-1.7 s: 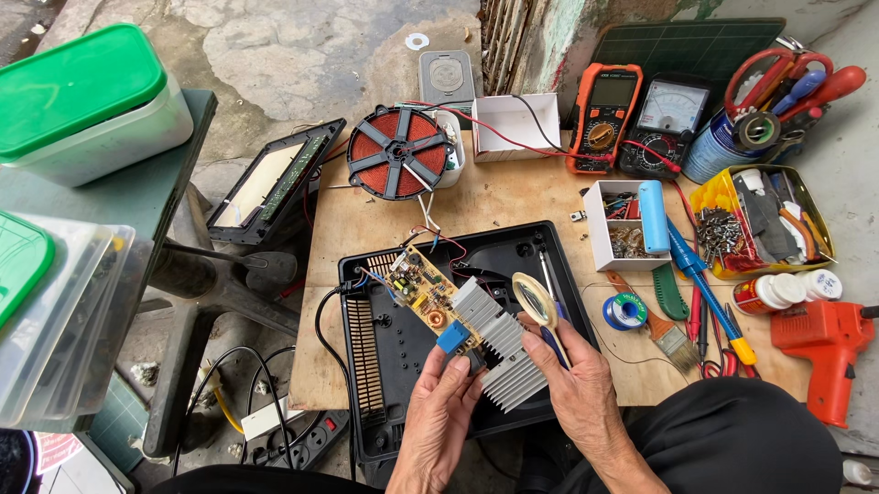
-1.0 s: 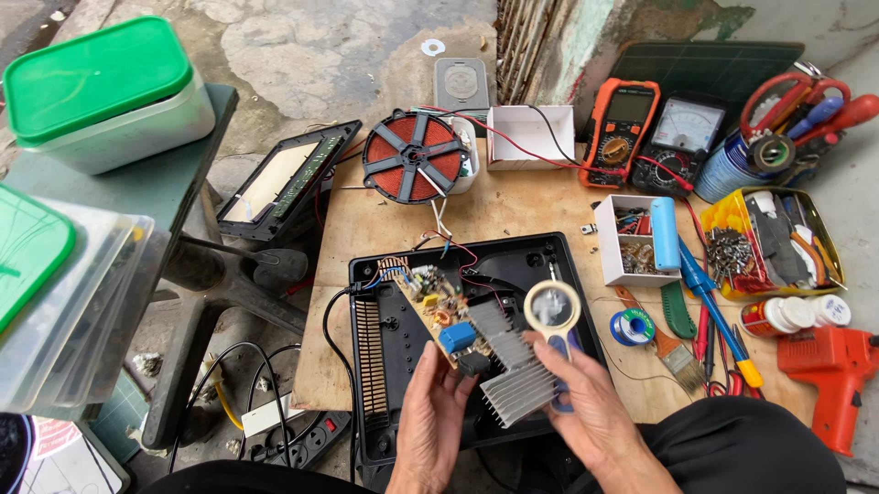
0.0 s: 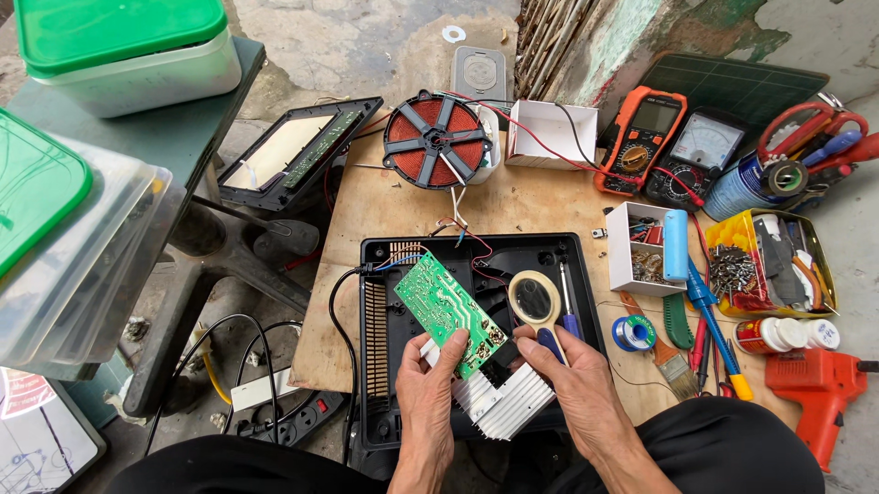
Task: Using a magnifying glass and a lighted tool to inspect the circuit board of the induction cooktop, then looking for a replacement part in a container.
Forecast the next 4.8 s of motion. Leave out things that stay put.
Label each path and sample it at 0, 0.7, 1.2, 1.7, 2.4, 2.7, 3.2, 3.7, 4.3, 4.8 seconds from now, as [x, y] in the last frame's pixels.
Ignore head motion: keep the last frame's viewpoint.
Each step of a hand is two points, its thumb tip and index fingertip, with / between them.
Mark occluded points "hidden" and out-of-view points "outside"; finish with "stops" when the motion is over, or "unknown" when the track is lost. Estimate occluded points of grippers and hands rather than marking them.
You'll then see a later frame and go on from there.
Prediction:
left hand: [462, 335]/[444, 332] [448, 335]/[442, 334] [444, 336]/[446, 335] [438, 341]/[446, 340] [435, 352]/[452, 332] [458, 354]/[454, 329] [460, 355]/[454, 333] [452, 356]/[447, 329] [446, 343]/[446, 330] [447, 346]/[448, 330]

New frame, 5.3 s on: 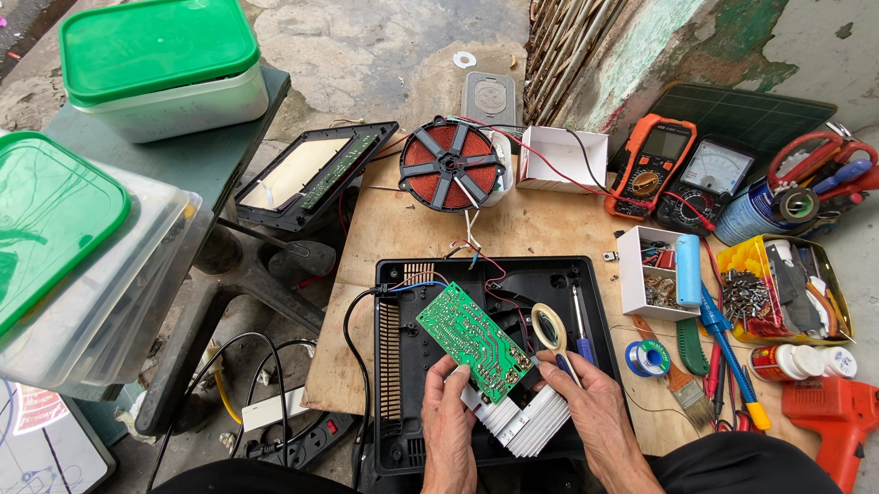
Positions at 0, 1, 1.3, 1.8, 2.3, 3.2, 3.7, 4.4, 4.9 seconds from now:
circuit board with silver heatsink: [490, 364] [490, 367] [488, 367] [490, 368] [491, 367] [492, 361] [495, 365] [495, 377] [511, 377]
cream and blue magnifying glass: [556, 344] [557, 344] [557, 344] [556, 346] [548, 349] [556, 347] [557, 350] [543, 359] [527, 366]
left hand: [463, 368]/[463, 353] [454, 364]/[462, 359] [453, 364]/[461, 360] [450, 363]/[452, 358] [439, 353]/[441, 343] [430, 342]/[435, 333] [426, 342]/[435, 339] [435, 335]/[440, 330] [453, 326]/[454, 324]
right hand: [543, 365]/[534, 354] [543, 366]/[535, 357] [541, 365]/[534, 357] [542, 364]/[533, 358] [537, 369]/[533, 358] [544, 366]/[541, 352] [547, 372]/[547, 357] [536, 379]/[525, 373] [531, 381]/[517, 399]

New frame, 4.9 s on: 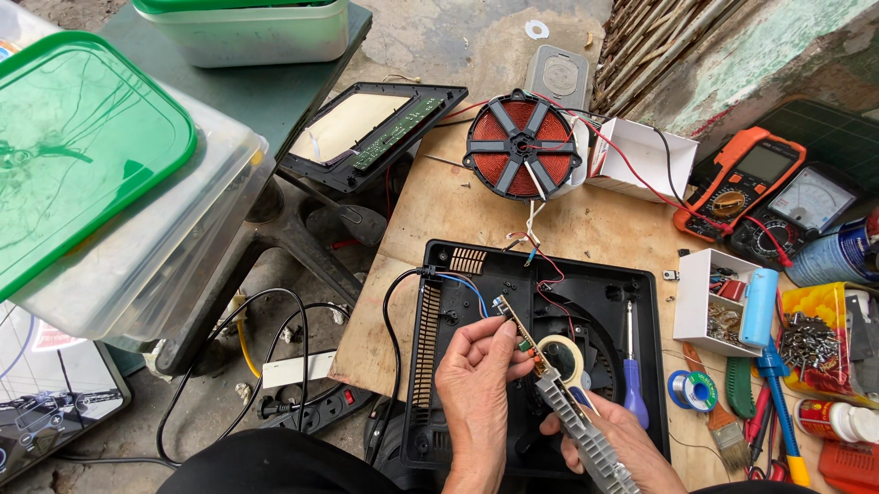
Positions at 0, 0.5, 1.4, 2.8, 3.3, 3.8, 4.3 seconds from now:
circuit board with silver heatsink: [555, 388] [568, 390] [569, 391] [563, 393] [548, 384] [537, 383] [534, 383]
cream and blue magnifying glass: [566, 376] hidden hidden hidden [617, 349] [600, 354] [600, 352]
left hand: [509, 327]/[507, 323] [527, 328]/[523, 308] [536, 336]/[531, 309] [532, 339]/[527, 313] [496, 350]/[478, 332] [485, 362]/[482, 345] [487, 362]/[482, 345]
right hand: [569, 393]/[548, 407] [575, 390]/[524, 418] [577, 423]/[530, 460] unknown

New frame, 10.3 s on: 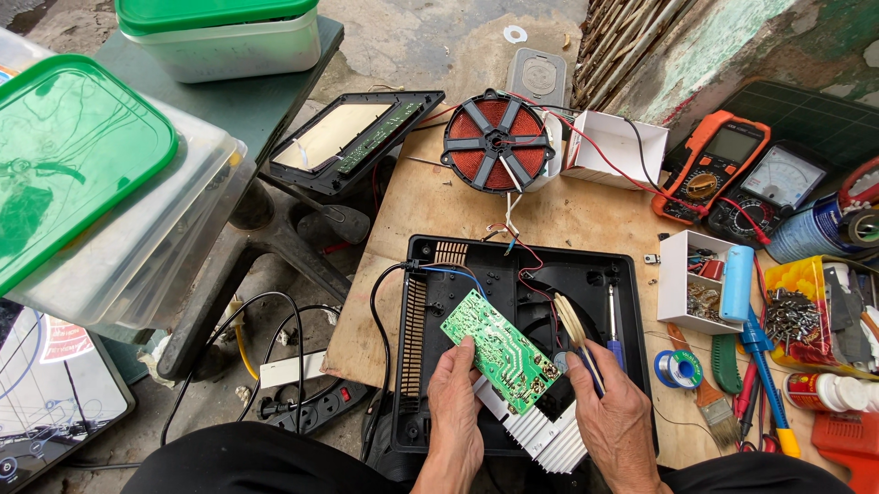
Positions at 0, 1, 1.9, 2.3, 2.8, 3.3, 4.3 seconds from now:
circuit board with silver heatsink: [515, 376] [496, 400] [481, 396] [481, 393] [492, 394] [515, 386] [512, 386]
cream and blue magnifying glass: [578, 339] [564, 386] [595, 366] [575, 392] [572, 386] [607, 376] [601, 380]
left hand: [467, 340]/[478, 347] [463, 328]/[479, 334] [451, 343]/[497, 329] [432, 332]/[504, 329] [446, 332]/[514, 335] [472, 335]/[515, 336] [484, 338]/[494, 342]
right hand: [569, 367]/[583, 342] [553, 412]/[537, 400] [578, 383]/[556, 388] [556, 397]/[546, 401] [554, 402]/[546, 393] [581, 391]/[580, 377] [581, 391]/[574, 385]

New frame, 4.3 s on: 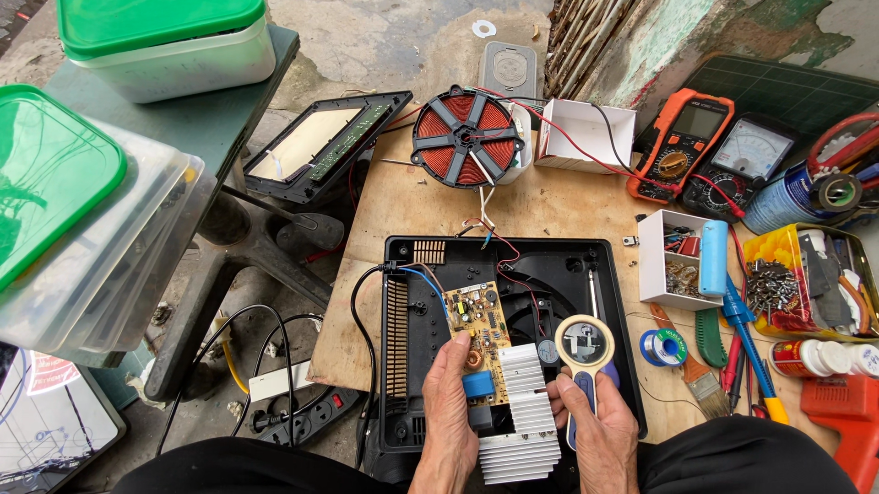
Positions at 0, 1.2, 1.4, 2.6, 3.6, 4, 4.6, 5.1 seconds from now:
cream and blue magnifying glass: [584, 365] [577, 366] [600, 358] [510, 301] [512, 300] [569, 293] [589, 339] [589, 338]
right hand: [564, 377]/[558, 372] [558, 378]/[550, 384] [574, 374]/[571, 374] [502, 325]/[505, 326] [505, 324]/[507, 323] [544, 317]/[540, 315] [564, 350]/[552, 352] [565, 349]/[555, 347]

